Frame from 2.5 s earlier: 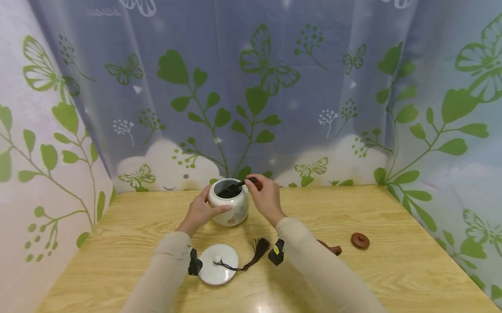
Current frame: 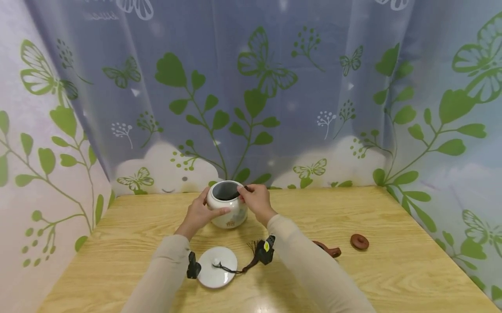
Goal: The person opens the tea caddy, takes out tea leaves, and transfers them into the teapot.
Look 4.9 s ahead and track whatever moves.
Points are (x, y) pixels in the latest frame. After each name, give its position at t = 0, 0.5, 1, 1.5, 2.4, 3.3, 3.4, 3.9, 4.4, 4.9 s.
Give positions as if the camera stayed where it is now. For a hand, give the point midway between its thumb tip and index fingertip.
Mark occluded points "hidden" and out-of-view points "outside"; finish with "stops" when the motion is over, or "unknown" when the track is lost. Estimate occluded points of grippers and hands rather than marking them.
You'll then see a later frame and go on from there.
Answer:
dark wooden tea scoop: (244, 188) (241, 189) (242, 189) (244, 188) (255, 183) (299, 195) (306, 198) (335, 219) (347, 243) (342, 244)
right hand: (240, 188) (243, 184) (251, 181) (254, 180) (267, 176) (313, 187) (319, 190) (347, 212) (359, 231) (349, 230)

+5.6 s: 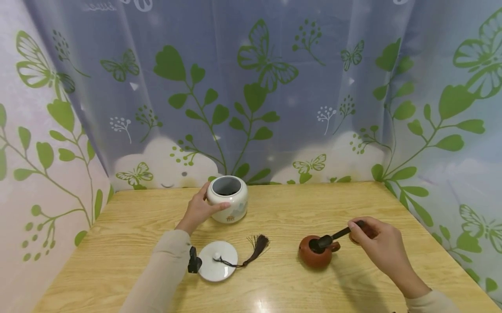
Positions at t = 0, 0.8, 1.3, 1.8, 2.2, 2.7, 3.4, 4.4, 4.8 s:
dark wooden tea scoop: (340, 233) (338, 231) (324, 222) (314, 221) (309, 221) (306, 221) stops
right hand: (344, 220) (346, 217) (336, 212) (325, 210) (319, 217) (317, 219) (316, 220) (353, 225) (355, 230)

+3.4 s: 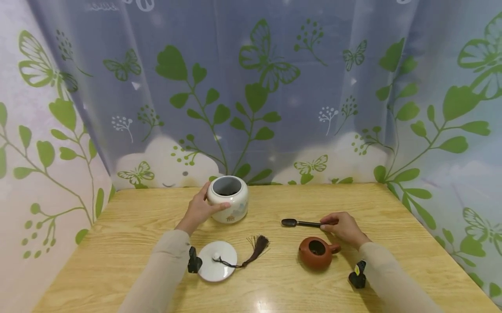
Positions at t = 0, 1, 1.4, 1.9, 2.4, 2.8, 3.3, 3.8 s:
small red-brown clay teapot lid: (359, 238) (359, 238) (359, 238) (359, 238) (359, 237) (353, 233) (334, 235) (319, 244)
left hand: (221, 190) (265, 209) (305, 240) (312, 243) stops
right hand: (317, 221) (354, 227) (356, 231) (354, 230) (354, 231) (347, 226) (330, 228) (317, 236)

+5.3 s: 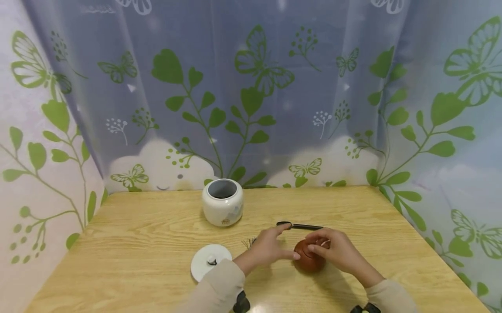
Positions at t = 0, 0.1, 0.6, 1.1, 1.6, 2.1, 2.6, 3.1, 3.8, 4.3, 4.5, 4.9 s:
white ceramic caddy lid with tassel: (212, 263) (212, 263) (212, 263) (212, 263) (210, 264) (210, 264) (221, 258) (237, 227) (236, 190) (223, 182) (221, 183) (219, 186)
left hand: (293, 234) (282, 226) (227, 199) (215, 194) (216, 192) unknown
right hand: (303, 238) (299, 236) (262, 240) (223, 250) (212, 254) (212, 256) (222, 247) (238, 218) (239, 183) (227, 175) (224, 176) (222, 178)

